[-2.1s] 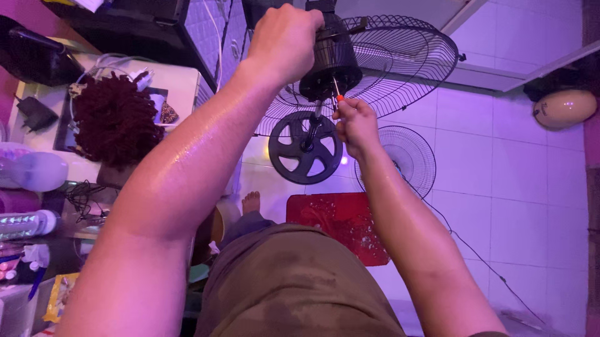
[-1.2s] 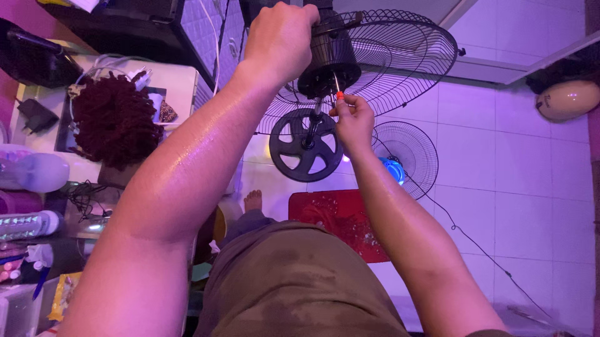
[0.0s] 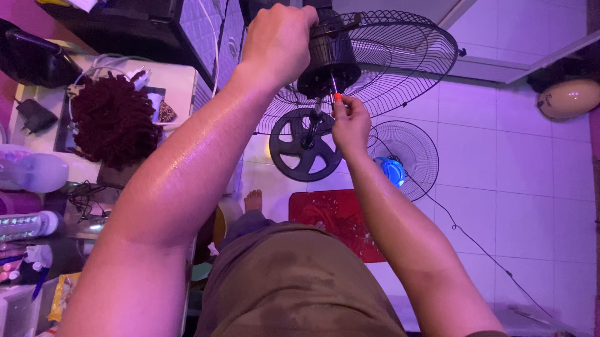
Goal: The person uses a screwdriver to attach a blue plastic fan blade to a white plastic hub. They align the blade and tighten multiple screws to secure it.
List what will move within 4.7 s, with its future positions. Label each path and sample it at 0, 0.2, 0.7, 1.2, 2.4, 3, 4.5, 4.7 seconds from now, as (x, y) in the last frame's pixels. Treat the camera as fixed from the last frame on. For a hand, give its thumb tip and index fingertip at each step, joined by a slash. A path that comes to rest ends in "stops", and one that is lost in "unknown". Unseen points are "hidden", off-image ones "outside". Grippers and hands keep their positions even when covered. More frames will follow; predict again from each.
orange-handled screwdriver: (337, 96) (336, 96) (337, 96) (334, 95) (353, 104) stops
left hand: (300, 37)/(311, 25) (299, 36)/(311, 25) (300, 38)/(309, 30) (300, 37)/(310, 29) (296, 33)/(306, 22) (292, 34)/(302, 26) stops
right hand: (337, 101)/(339, 99) (337, 101)/(339, 99) (336, 101)/(339, 94) (339, 98)/(335, 94) (353, 107)/(357, 102) (349, 108)/(355, 100) (346, 110)/(356, 108) (350, 108)/(353, 108)

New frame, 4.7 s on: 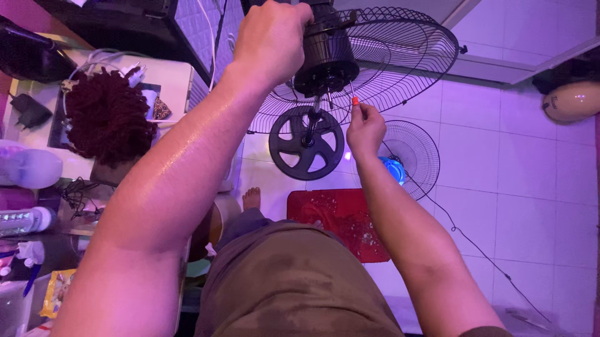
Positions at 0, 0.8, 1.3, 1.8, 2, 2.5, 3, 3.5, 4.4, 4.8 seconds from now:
orange-handled screwdriver: (355, 101) (353, 100) (354, 100) (352, 100) (353, 101) (355, 101) (353, 100) (351, 100) (360, 128) (372, 193)
left hand: (296, 34)/(307, 24) (293, 39)/(304, 26) (292, 37)/(304, 25) (291, 37)/(303, 26) (292, 38)/(305, 29) (292, 38)/(306, 25) (289, 42)/(302, 35) (289, 40)/(302, 34) (278, 31)/outside (301, 187)/(296, 168)
right hand: (356, 107)/(359, 107) (351, 105)/(357, 106) (353, 107)/(359, 106) (348, 109)/(360, 105) (351, 103)/(356, 104) (353, 102)/(359, 102) (353, 99)/(355, 104) (356, 100)/(354, 103) (356, 135)/(360, 130) (376, 196)/(369, 199)

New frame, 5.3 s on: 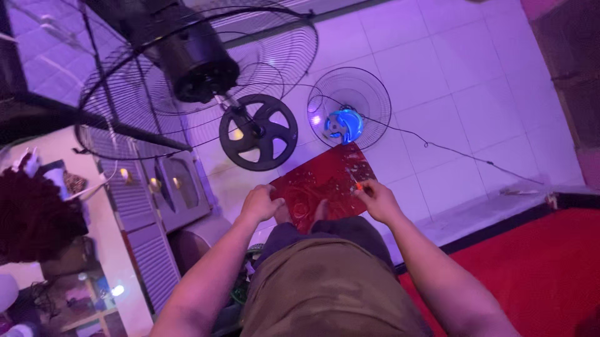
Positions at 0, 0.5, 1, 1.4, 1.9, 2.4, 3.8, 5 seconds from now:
orange-handled screwdriver: (358, 185) (381, 179) (366, 159) (364, 157) (365, 153) (364, 151) (395, 136) (383, 135)
blue fan blade: (347, 124) (347, 124) (347, 124) (347, 124) (350, 145) (350, 143) (364, 152) (341, 160)
white three-armed plastic hub: (333, 127) (333, 127) (333, 127) (333, 127) (334, 141) (334, 139) (314, 167) (299, 233)
left hand: (282, 201)/(273, 189) (328, 186)/(318, 171) (329, 168)/(320, 156) (327, 159)/(317, 150) (331, 155)/(318, 143) (330, 152)/(322, 145) (310, 168)/(312, 166) (310, 234)/(299, 191)
right hand: (357, 191)/(360, 186) (378, 183)/(381, 178) (361, 162)/(367, 157) (356, 158)/(365, 155) (356, 154)/(364, 154) (356, 153)/(359, 154) (378, 142)/(377, 143) (362, 147)/(363, 144)

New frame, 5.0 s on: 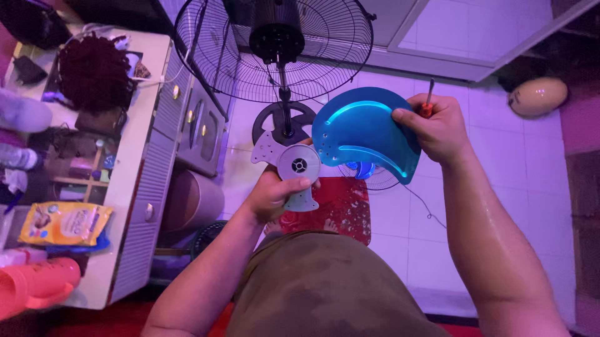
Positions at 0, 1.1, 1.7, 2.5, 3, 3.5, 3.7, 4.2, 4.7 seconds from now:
orange-handled screwdriver: (427, 106) (426, 64) (411, 71) (413, 68) (418, 67) (415, 67) (413, 67) (413, 63) (412, 69)
blue fan blade: (367, 131) (370, 97) (346, 95) (345, 90) (350, 90) (346, 94) stops
white three-armed plastic hub: (298, 166) (318, 126) (264, 107) (262, 108) (258, 111) (257, 111) (256, 111) (252, 110) (250, 111)
left hand: (308, 182)/(312, 140) (305, 157)/(316, 123) (270, 144)/(288, 109) (272, 146)/(290, 118) (267, 146)/(289, 116) (266, 146)/(286, 118) (267, 148)/(286, 123) (264, 148)/(284, 128) (261, 148)/(282, 125)
right hand: (399, 113)/(399, 114) (398, 76)/(398, 77) (380, 79)/(381, 80) (381, 75)/(383, 77) (386, 74)/(388, 76) (381, 76)/(384, 77) (380, 75)/(382, 74) (378, 72)/(381, 75) (378, 76)/(380, 79)

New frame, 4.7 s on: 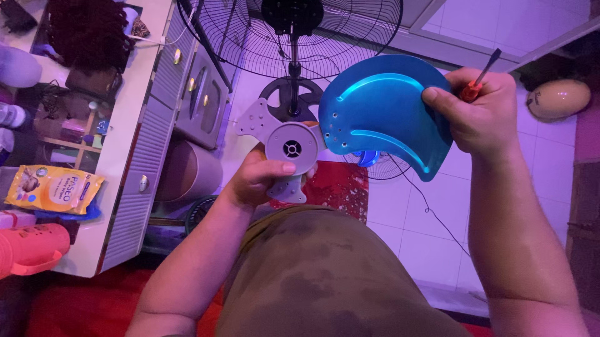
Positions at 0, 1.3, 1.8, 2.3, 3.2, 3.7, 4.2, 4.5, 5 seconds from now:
orange-handled screwdriver: (473, 88) (430, 72) (427, 82) (289, 130) (160, 116) (186, 106) (203, 139) (221, 169) (231, 194)
blue fan blade: (388, 110) (376, 124) (308, 122) (203, 167) (127, 198) (124, 186) (136, 162) (161, 155) (200, 151)
white three-armed plastic hub: (292, 149) (311, 201) (324, 200) (253, 215) (188, 211) (188, 200) (199, 196) (215, 208) (241, 216)
small metal screw: hidden hidden hidden hidden hidden hidden hidden (197, 177) (219, 191)
left hand: (289, 166)/(312, 136) (324, 169)/(327, 169) (314, 177)/(317, 173) (233, 203)/(236, 202) (165, 211)/(171, 208) (164, 200)/(166, 195) (176, 190)/(180, 185) (194, 197)/(200, 192) (226, 201)/(228, 198)
right hand: (430, 92)/(431, 94) (399, 94)/(401, 87) (391, 92)/(399, 79) (275, 147)/(273, 140) (156, 119)/(157, 117) (175, 117)/(180, 116) (185, 154)/(188, 151) (205, 179)/(203, 173) (233, 196)/(225, 187)

